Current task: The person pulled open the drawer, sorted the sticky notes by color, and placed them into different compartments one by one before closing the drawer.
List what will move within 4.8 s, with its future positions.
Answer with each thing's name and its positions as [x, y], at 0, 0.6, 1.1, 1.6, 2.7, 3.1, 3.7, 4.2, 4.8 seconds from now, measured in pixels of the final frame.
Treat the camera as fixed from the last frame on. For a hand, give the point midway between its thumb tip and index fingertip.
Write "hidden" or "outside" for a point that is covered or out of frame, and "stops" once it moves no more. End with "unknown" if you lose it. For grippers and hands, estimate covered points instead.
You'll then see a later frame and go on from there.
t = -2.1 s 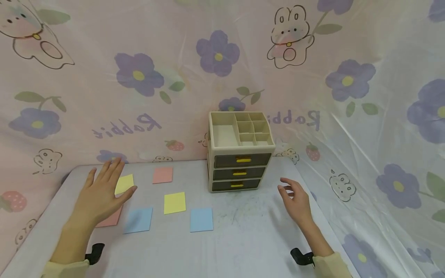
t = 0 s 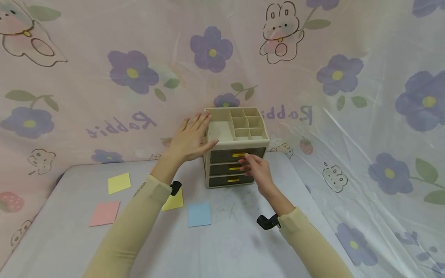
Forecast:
translucent gray drawer with yellow handle: [238, 155] [237, 154] [237, 156] [238, 160] [241, 168] [242, 170] [244, 174] stops
right hand: [246, 157] [244, 156] [245, 158] [246, 164] [249, 178] [250, 181] [253, 188] stops

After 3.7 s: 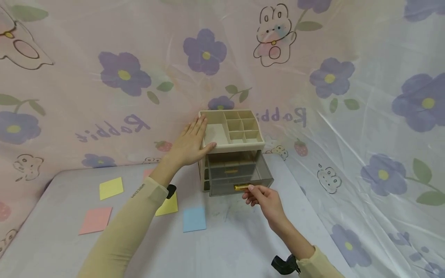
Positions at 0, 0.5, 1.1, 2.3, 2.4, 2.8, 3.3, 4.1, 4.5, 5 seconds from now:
left hand: [213, 130] [213, 131] [213, 131] [203, 142] [199, 145] [172, 164] [145, 183] [106, 185] [105, 188] [107, 190]
right hand: [249, 191] [250, 193] [250, 193] [270, 183] [274, 176] [276, 148] [264, 133] [257, 126] stops

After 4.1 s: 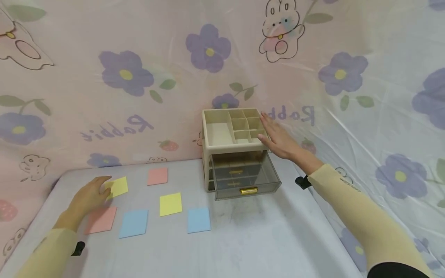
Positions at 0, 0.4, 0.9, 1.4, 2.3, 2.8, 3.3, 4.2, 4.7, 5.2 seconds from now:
yellow sticky note pad: [117, 187] [117, 187] [115, 189] [116, 187] [113, 188] [116, 184] [131, 177] [161, 161] [184, 153] [212, 152]
left hand: [111, 184] [110, 188] [112, 190] [110, 189] [105, 183] [108, 179] [117, 173] [146, 159] [169, 150] [199, 148]

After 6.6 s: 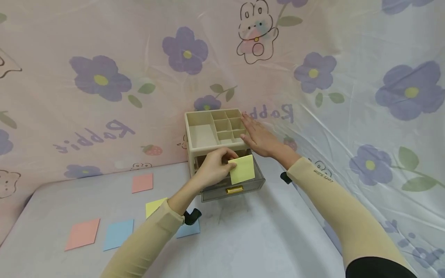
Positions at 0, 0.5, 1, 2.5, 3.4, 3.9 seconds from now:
left hand: [239, 162] [242, 168] [240, 171] [239, 165] [197, 163] [181, 181]

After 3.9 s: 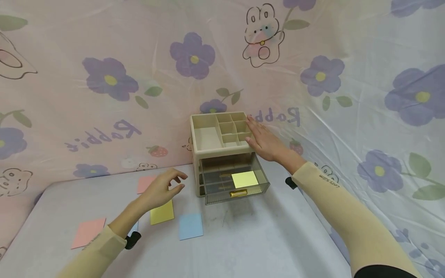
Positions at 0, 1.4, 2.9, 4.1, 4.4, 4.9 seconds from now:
yellow sticky note pad: [162, 212] [162, 212] [160, 212] [163, 212] [164, 208] [164, 198]
left hand: [186, 183] [164, 211] [161, 211] [161, 204] [161, 200] [160, 188]

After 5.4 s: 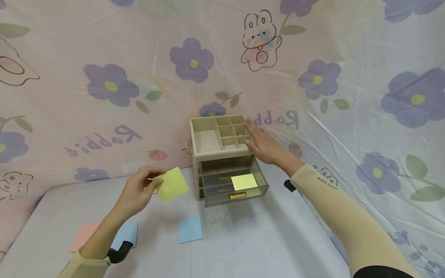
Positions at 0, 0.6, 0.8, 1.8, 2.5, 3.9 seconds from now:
yellow sticky note pad: [171, 185] [191, 168] [199, 166] [224, 181] [225, 185] [222, 185]
left hand: [165, 179] [184, 163] [192, 160] [224, 172] [225, 181] [221, 182]

